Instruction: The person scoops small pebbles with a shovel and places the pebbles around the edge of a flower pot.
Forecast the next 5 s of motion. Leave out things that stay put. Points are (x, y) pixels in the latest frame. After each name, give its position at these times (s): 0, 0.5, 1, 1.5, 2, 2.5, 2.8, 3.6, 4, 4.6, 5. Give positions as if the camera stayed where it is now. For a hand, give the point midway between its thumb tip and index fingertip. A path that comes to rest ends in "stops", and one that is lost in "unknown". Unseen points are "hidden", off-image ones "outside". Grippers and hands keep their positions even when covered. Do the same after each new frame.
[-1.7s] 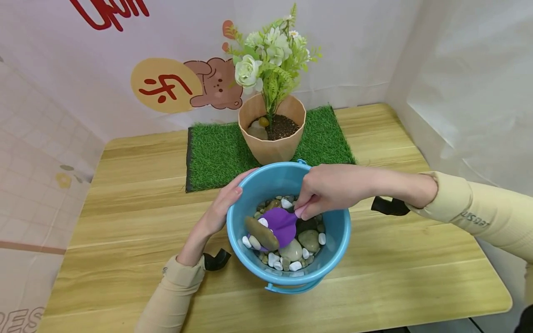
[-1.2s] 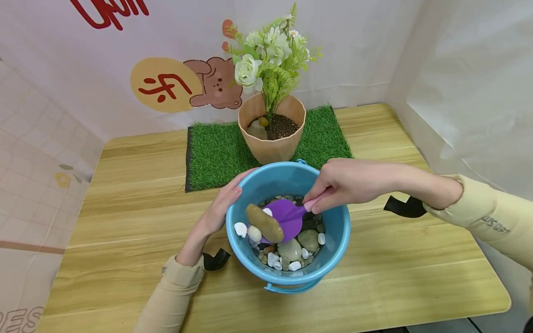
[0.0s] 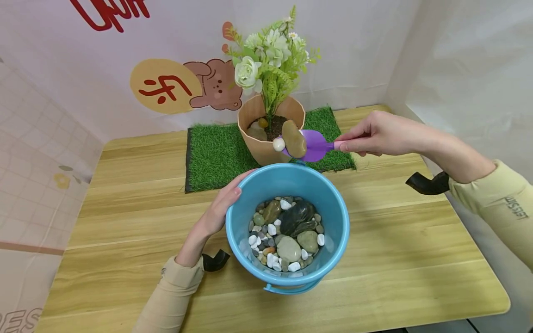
purple shovel with pink handle: (316, 146) (318, 120) (313, 115) (313, 110) (306, 105) (303, 102) (307, 106) (304, 138) (302, 169) (298, 184) (293, 186)
long brown stone with white pebbles: (293, 140) (298, 113) (293, 108) (294, 106) (281, 124) stops
right hand: (340, 151) (343, 128) (335, 122) (329, 110) (331, 108) (327, 102) (336, 107) (333, 142) (336, 175) (334, 184) (326, 187)

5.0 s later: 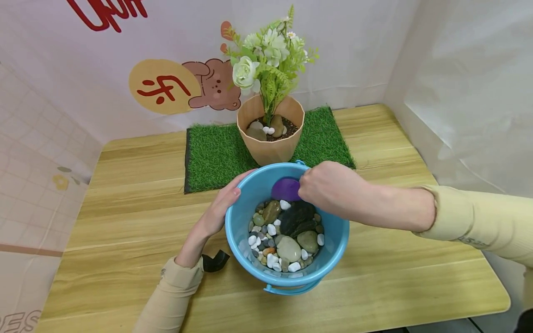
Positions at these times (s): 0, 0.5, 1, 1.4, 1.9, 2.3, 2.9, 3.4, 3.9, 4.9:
purple shovel with pink handle: (287, 190) (284, 191) (284, 192) (279, 199) (278, 217) (280, 219) (278, 221) (276, 222) (277, 222) (277, 228)
oval brown stone with white pebble: (272, 212) (272, 212) (272, 212) (269, 217) (267, 233) (268, 233) (266, 234) (263, 232) (263, 231) (261, 237)
right hand: (322, 191) (315, 188) (314, 186) (305, 195) (303, 215) (302, 216) (303, 214) (301, 223) (302, 221) (305, 225)

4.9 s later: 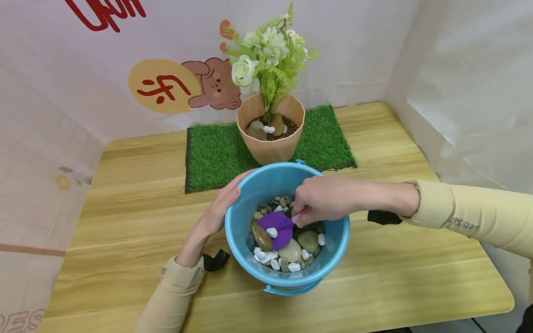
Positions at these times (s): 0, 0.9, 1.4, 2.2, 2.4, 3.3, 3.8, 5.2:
purple shovel with pink handle: (277, 228) (282, 224) (285, 217) (306, 164) (310, 146) (306, 114) (303, 103) (297, 140)
oval brown stone with white pebble: (261, 237) (261, 237) (258, 230) (275, 166) (281, 147) (280, 120) (271, 135) (271, 135)
right hand: (305, 225) (307, 223) (311, 216) (334, 165) (338, 149) (327, 114) (326, 99) (329, 141)

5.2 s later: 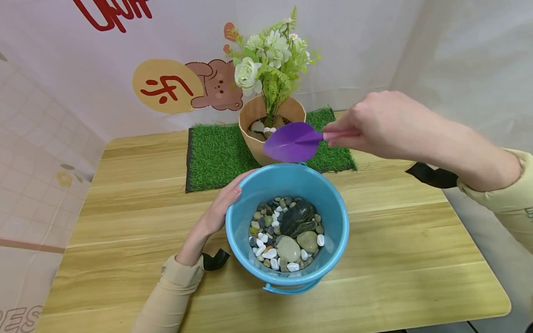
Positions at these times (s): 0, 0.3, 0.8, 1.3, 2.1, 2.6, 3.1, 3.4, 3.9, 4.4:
purple shovel with pink handle: (298, 142) (290, 171) (285, 196) (278, 201) (273, 205) (269, 222) stops
right hand: (329, 142) (319, 173) (313, 198) (306, 198) (304, 209) (300, 225) (298, 217) (303, 216) (304, 217) (302, 223)

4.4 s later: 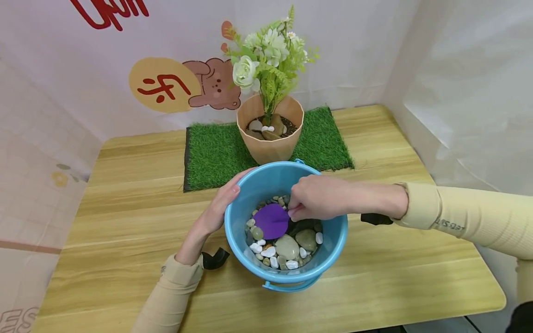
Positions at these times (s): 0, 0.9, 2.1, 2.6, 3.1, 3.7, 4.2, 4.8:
purple shovel with pink handle: (272, 220) (278, 220) (315, 137) (323, 108) (319, 102) (317, 97) (315, 113) (299, 168)
bunch of small pale pebbles: (255, 230) (251, 230) (288, 135) (299, 105) (294, 108) (290, 128) stops
right hand: (300, 221) (304, 219) (343, 141) (345, 110) (340, 102) (340, 99) (341, 115) (327, 171)

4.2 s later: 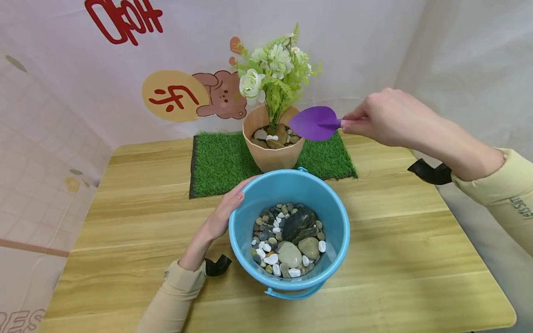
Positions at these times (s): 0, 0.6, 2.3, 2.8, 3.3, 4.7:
purple shovel with pink handle: (318, 123) (301, 176) (273, 203) (271, 207) (261, 226) (274, 232)
right hand: (344, 126) (329, 180) (297, 219) (296, 223) (288, 228) (303, 228)

